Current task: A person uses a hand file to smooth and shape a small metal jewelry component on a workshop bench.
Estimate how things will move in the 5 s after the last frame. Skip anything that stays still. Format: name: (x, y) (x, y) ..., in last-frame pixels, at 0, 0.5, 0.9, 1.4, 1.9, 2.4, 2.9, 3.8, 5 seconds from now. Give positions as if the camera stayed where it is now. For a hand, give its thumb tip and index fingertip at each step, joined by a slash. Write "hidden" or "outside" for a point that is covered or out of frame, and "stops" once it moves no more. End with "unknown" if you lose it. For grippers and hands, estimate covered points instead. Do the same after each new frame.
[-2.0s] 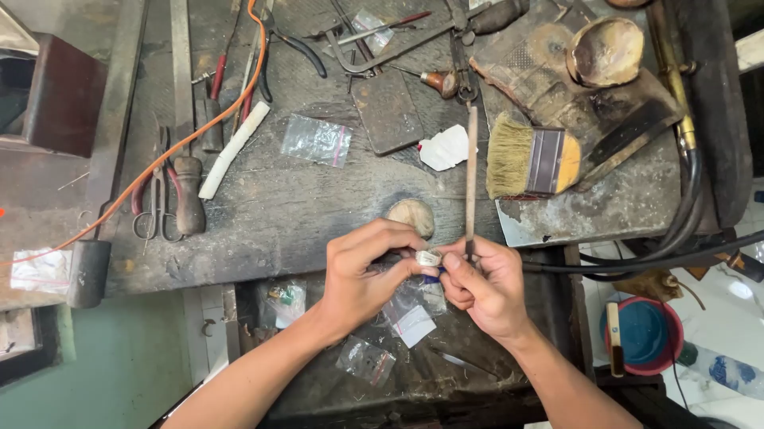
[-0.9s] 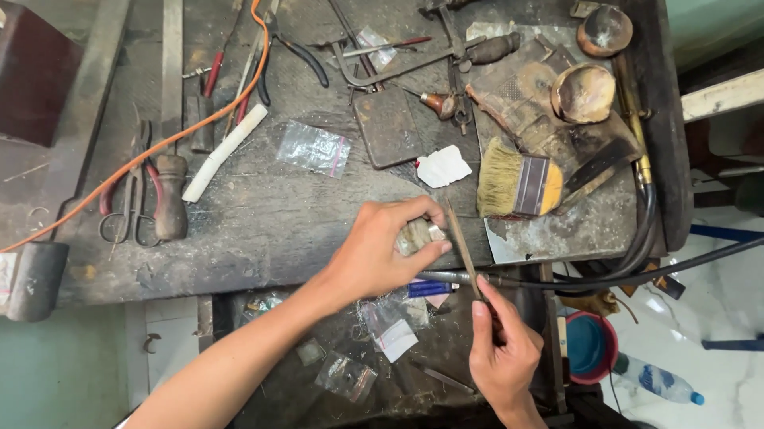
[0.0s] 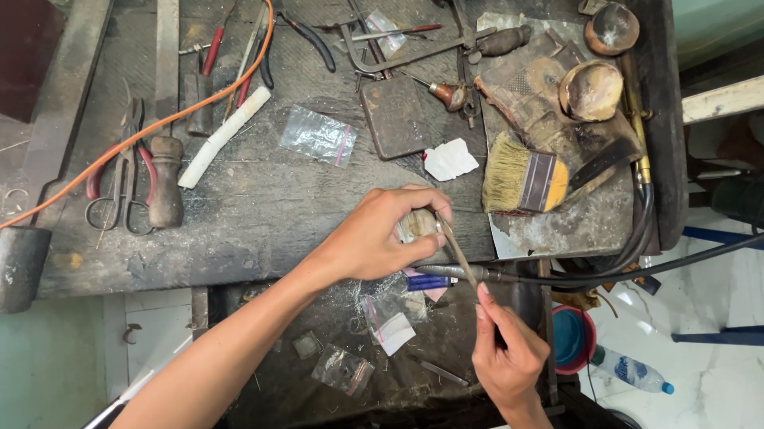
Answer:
metal hand file: (462, 260) (444, 226) (439, 222) (438, 217) (435, 212) (437, 217) (434, 214) (443, 230) (447, 250)
right hand: (478, 308)/(484, 291) (458, 275)/(460, 257) (452, 270)/(459, 249) (453, 269)/(456, 250) (448, 263)/(452, 244) (450, 269)/(452, 255) (450, 267)/(452, 251) (455, 282)/(464, 260) (457, 303)/(468, 282)

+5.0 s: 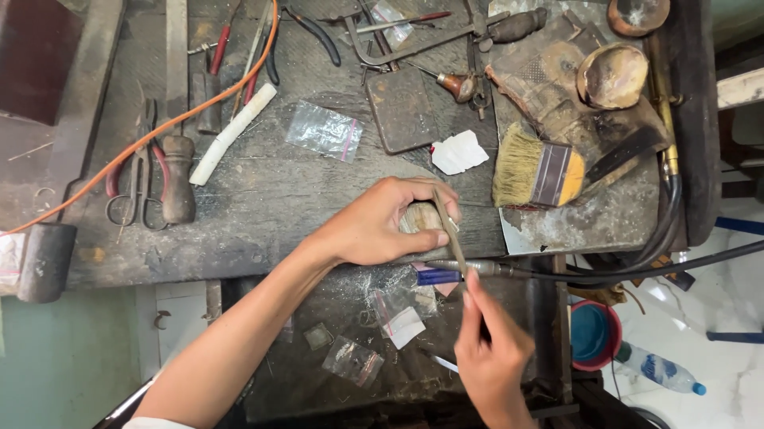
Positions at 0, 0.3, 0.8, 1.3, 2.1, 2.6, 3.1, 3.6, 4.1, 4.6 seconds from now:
metal hand file: (455, 245) (446, 219) (448, 216) (448, 219) (462, 259) (464, 261) (464, 260) (463, 257) stops
right hand: (464, 299)/(475, 278) (457, 275)/(464, 249) (458, 272)/(469, 246) (460, 269)/(467, 249) (473, 309)/(483, 292) (474, 307)/(485, 293) (475, 306)/(485, 290) (473, 300)/(483, 287) stops

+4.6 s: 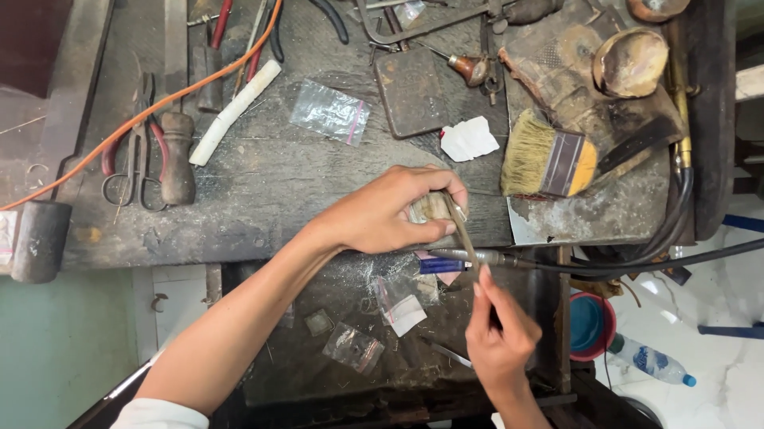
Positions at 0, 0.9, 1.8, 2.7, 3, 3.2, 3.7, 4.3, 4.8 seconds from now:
metal hand file: (466, 242) (466, 247) (461, 239) (469, 198) (487, 244) (485, 241) (484, 254) stops
right hand: (477, 288)/(486, 274) (475, 294)/(486, 278) (469, 287)/(482, 269) (478, 253)/(485, 230) (494, 294)/(503, 278) (498, 293)/(508, 278) (497, 297)/(506, 284) (494, 295)/(499, 284) (495, 302)/(501, 294)

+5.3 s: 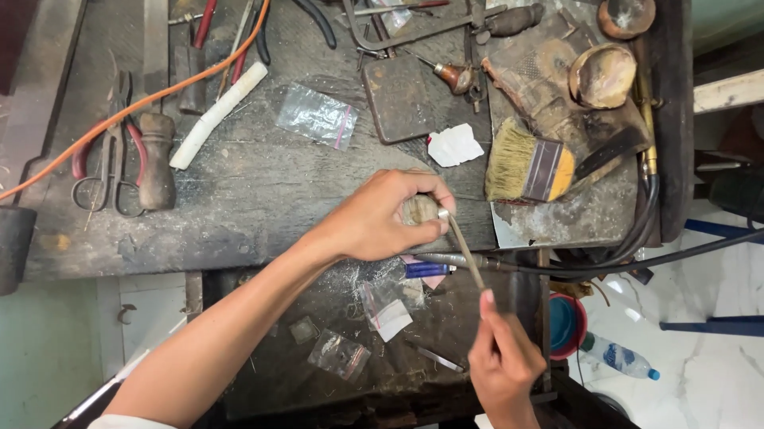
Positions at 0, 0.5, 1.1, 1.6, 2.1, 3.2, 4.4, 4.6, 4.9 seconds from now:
metal hand file: (470, 263) (470, 260) (475, 265) (476, 265) (477, 265) (465, 244) (448, 207) (470, 257) (445, 200)
right hand: (477, 305)/(483, 305) (481, 305)/(487, 292) (487, 309)/(491, 301) (489, 308)/(491, 302) (491, 308)/(492, 299) (475, 289)/(479, 277) (468, 256)/(464, 241) (482, 299)/(482, 295) (468, 252)/(461, 233)

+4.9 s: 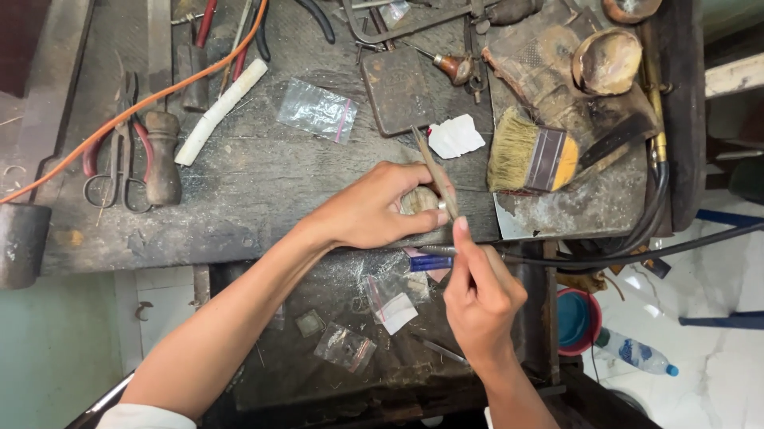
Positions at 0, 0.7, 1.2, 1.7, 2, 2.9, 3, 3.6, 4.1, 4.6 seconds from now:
metal hand file: (443, 191) (472, 190) (471, 252) (459, 225) (455, 215) (469, 248) (472, 253) (467, 241) (474, 254) (473, 254)
right hand: (467, 243)/(459, 223) (475, 244)/(487, 228) (481, 296)/(491, 283) (470, 272)/(471, 259) (463, 259)/(464, 254) (477, 288)/(479, 278) (477, 298)/(485, 284) (474, 285)/(477, 272) (483, 300)/(488, 284) (483, 297)/(487, 285)

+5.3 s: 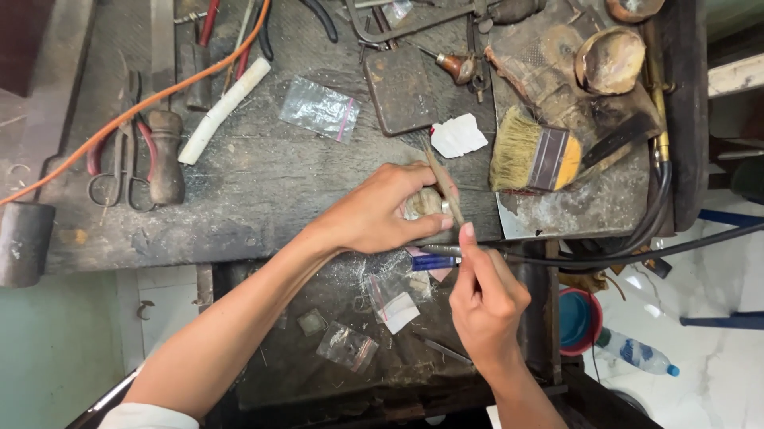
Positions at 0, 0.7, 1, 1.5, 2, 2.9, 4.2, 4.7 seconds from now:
metal hand file: (450, 198) (466, 237) (450, 195) (451, 197) (453, 200) (467, 235) (464, 234) (468, 199)
right hand: (469, 246)/(461, 234) (474, 281)/(476, 270) (463, 243)/(461, 235) (467, 245)/(462, 232) (464, 245)/(462, 243) (469, 280)/(476, 270) (474, 281)/(477, 267) (476, 249)/(488, 230)

